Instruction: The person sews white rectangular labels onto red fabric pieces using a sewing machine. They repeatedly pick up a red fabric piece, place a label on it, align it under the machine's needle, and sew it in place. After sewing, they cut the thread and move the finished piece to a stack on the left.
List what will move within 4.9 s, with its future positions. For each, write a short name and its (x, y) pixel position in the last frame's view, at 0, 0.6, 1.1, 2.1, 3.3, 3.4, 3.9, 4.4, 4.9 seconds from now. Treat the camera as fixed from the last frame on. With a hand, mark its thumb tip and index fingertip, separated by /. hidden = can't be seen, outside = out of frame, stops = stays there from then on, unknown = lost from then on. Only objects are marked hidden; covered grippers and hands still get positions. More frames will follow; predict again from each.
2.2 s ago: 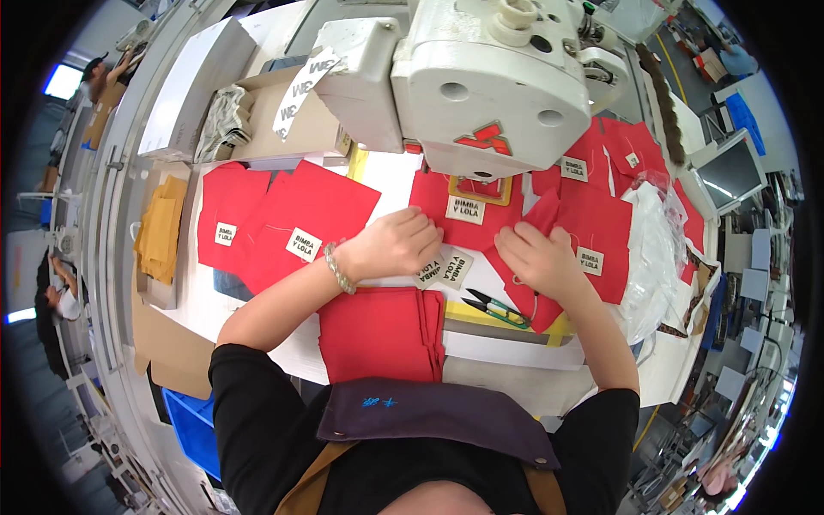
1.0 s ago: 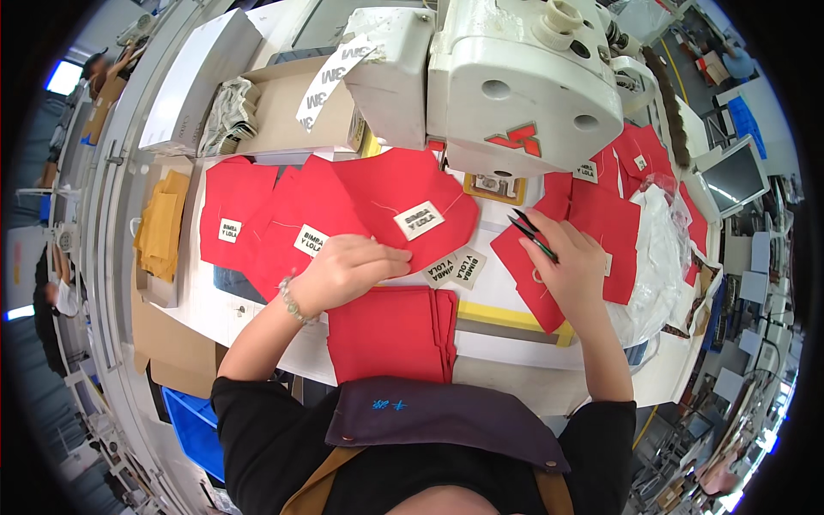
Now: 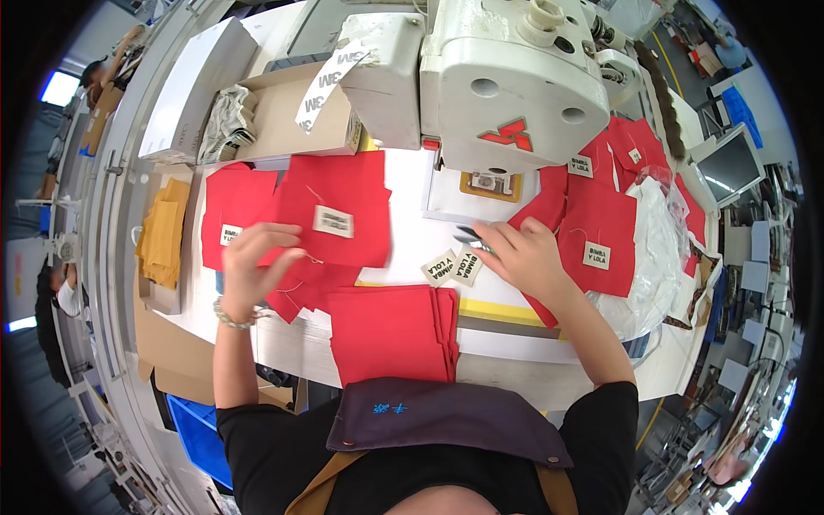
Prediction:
red fabric piece with sewn label: (335, 212) (291, 223) stops
green and black thread snips: (476, 241) (537, 283) (526, 289) stops
small white tape strip: hidden hidden hidden (486, 243) hidden hidden hidden hidden (488, 181)
left hand: (297, 249)/(291, 243) (384, 249)/(389, 243) (441, 254)/(452, 249) (465, 250)/(468, 242) (485, 249)/(497, 203) (492, 253)/(502, 196) (499, 258)/(503, 192) (502, 257)/(505, 197) (450, 273)/(464, 260)
right hand: (480, 249)/(483, 225) (535, 287)/(546, 269) (528, 300)/(538, 280) (493, 253)/(495, 243) (477, 254)/(486, 214) (476, 255)/(485, 212) (476, 255)/(485, 210) (483, 253)/(487, 215) (510, 283)/(514, 255)

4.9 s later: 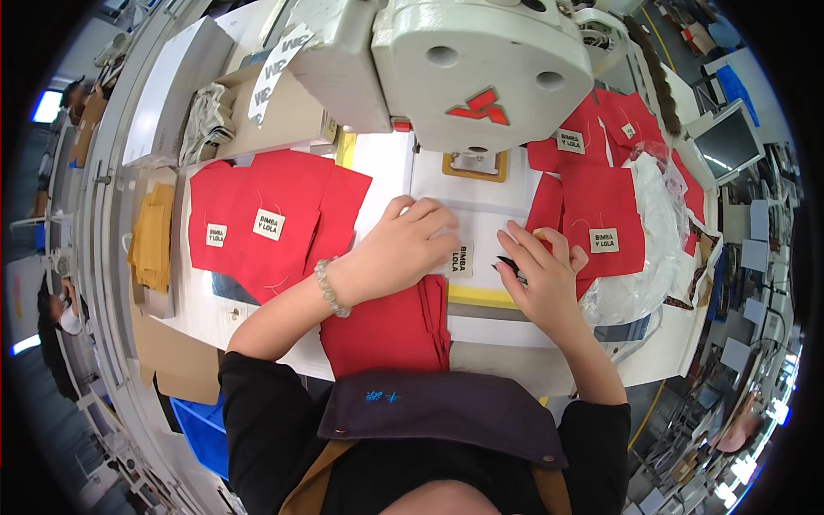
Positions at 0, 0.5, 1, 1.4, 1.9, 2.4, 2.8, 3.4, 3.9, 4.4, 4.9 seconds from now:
red fabric piece: hidden (385, 321) (385, 321) (385, 321) (385, 321) (386, 324) (385, 323) (507, 239) (556, 215) (539, 187) (479, 169)
left hand: (440, 259)/(453, 245) (382, 295)/(381, 293) (381, 297)/(379, 296) (381, 304)/(380, 300) (379, 302)/(379, 300) (379, 311)/(381, 304) (379, 313)/(375, 311) (483, 319)/(509, 288) (503, 247)/(520, 232) (476, 233)/(496, 221) (423, 200)/(438, 187)
right hand: (503, 267)/(506, 238) (469, 294)/(464, 267) (456, 313)/(448, 288) (443, 342)/(432, 330) (443, 348)/(434, 338) (441, 353)/(432, 331) (444, 352)/(436, 335) (530, 298)/(551, 253) (567, 254)/(591, 203) (561, 223)/(576, 167) (519, 213)/(514, 186)

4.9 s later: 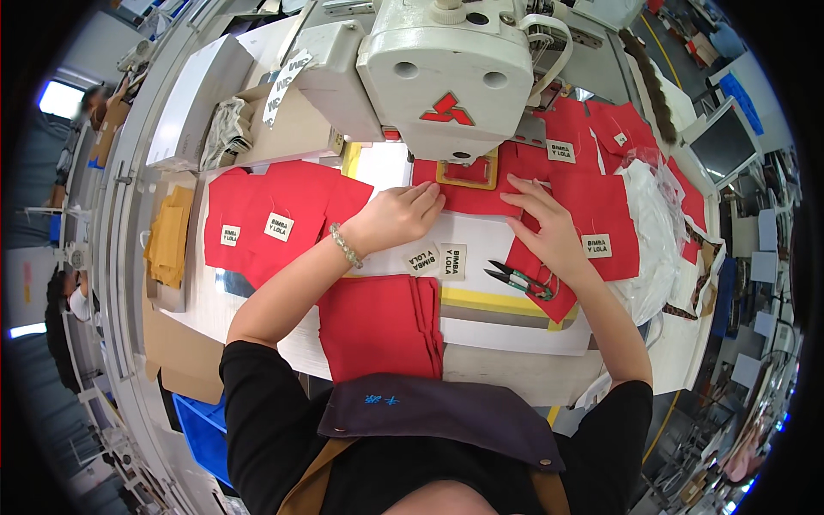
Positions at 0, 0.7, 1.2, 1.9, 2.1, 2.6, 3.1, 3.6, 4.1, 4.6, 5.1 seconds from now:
red fabric piece: (474, 180) (471, 169) (465, 179) (465, 180) (462, 179) (462, 180) (461, 180) (462, 179) (463, 178) (462, 178) (457, 181)
left hand: (422, 210)/(435, 197) (419, 172)/(418, 168) (411, 207)/(408, 187) (414, 210)/(409, 189) (414, 212)/(406, 195) (412, 217)/(406, 204) (409, 217)/(406, 209) (407, 217)/(407, 208) (408, 216)/(406, 209) (410, 218)/(409, 208) (418, 271)/(426, 241)
right hand: (511, 222)/(506, 195) (513, 175)/(505, 168) (529, 201)/(514, 184) (537, 193)/(533, 180) (525, 218)/(510, 203) (526, 227)/(512, 217) (522, 232)/(511, 219) (519, 223)/(511, 203) (522, 231)/(515, 219) (522, 231)/(514, 218) (508, 233)/(501, 221)

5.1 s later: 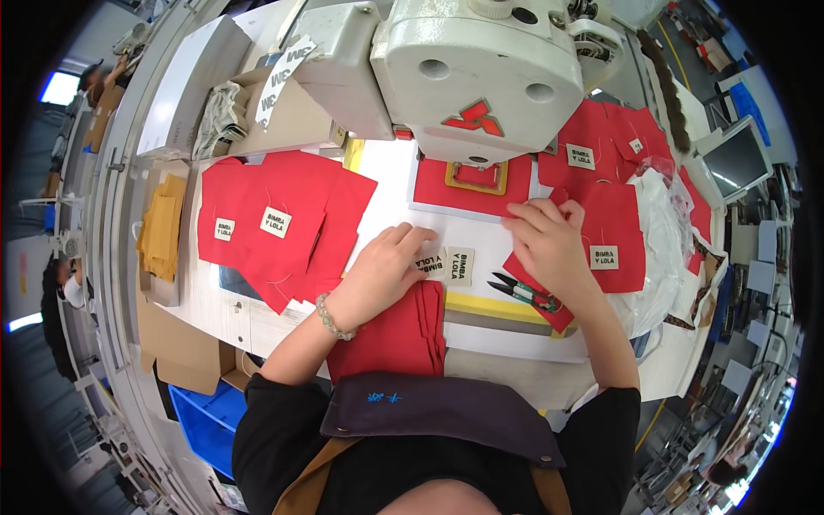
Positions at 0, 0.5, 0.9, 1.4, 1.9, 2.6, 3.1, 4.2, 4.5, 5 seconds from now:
white BIMBA Y LOLA label: (430, 263) (416, 227) (460, 216) (479, 173) stops
left hand: (421, 272)/(431, 242) (409, 237)/(398, 216) (450, 253)/(443, 230) (429, 195)/(426, 158) (426, 159)/(435, 143) (440, 214)/(460, 182) (464, 235)/(468, 178) (446, 222)/(448, 161) (456, 219)/(448, 158) (461, 220)/(444, 161)
right hand: (517, 236)/(511, 225) (457, 264)/(462, 238) (469, 218)/(468, 204) (487, 164)/(487, 162) (487, 169)/(496, 171) (485, 169)/(495, 172) (494, 176)/(496, 168) (500, 211)/(491, 183) (472, 212)/(466, 180) (503, 209)/(486, 182)

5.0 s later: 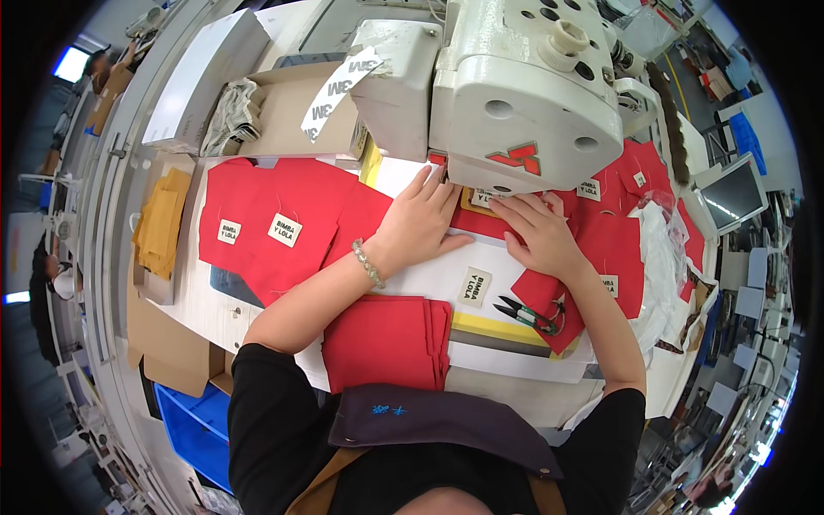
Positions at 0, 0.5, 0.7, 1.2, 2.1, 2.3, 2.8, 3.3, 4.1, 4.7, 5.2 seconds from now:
right hand: (510, 233)/(496, 206) (513, 233)/(491, 204) (513, 234)/(491, 205) (508, 237)/(488, 208) (508, 218)/(491, 189) (509, 217)/(495, 191) (507, 238)/(493, 220) (507, 242)/(495, 224) (511, 240)/(505, 222) (504, 236)/(498, 221) (497, 239)/(490, 223)

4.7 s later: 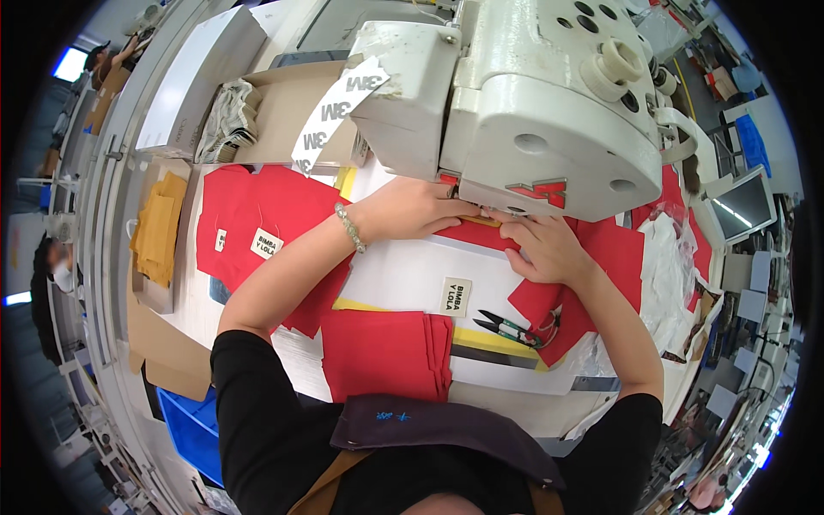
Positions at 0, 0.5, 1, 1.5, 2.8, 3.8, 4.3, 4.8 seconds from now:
green and black thread snips: (509, 330) (509, 330) (509, 330) (509, 330) (509, 330) (515, 340) (541, 343) (529, 265)
red fabric piece: (479, 230) (479, 230) (479, 230) (479, 230) (502, 225) (478, 249) (476, 247) (415, 246)
white BIMBA Y LOLA label: (480, 201) (480, 201) (480, 201) (480, 201) (480, 201) (471, 248) (476, 246) (426, 248)
left hand: (456, 225)/(475, 211) (451, 220)/(473, 208) (444, 219)/(466, 209) (434, 196)/(436, 188) (435, 232)/(444, 214) (420, 287)/(439, 273) (423, 284)/(442, 273) (392, 308)/(407, 300)
right hand: (512, 248)/(506, 233) (505, 250)/(498, 234) (495, 250)/(494, 234) (502, 228)/(502, 210) (536, 254)/(533, 247) (515, 342)/(523, 322) (539, 338)/(542, 331) (535, 267)/(526, 235)

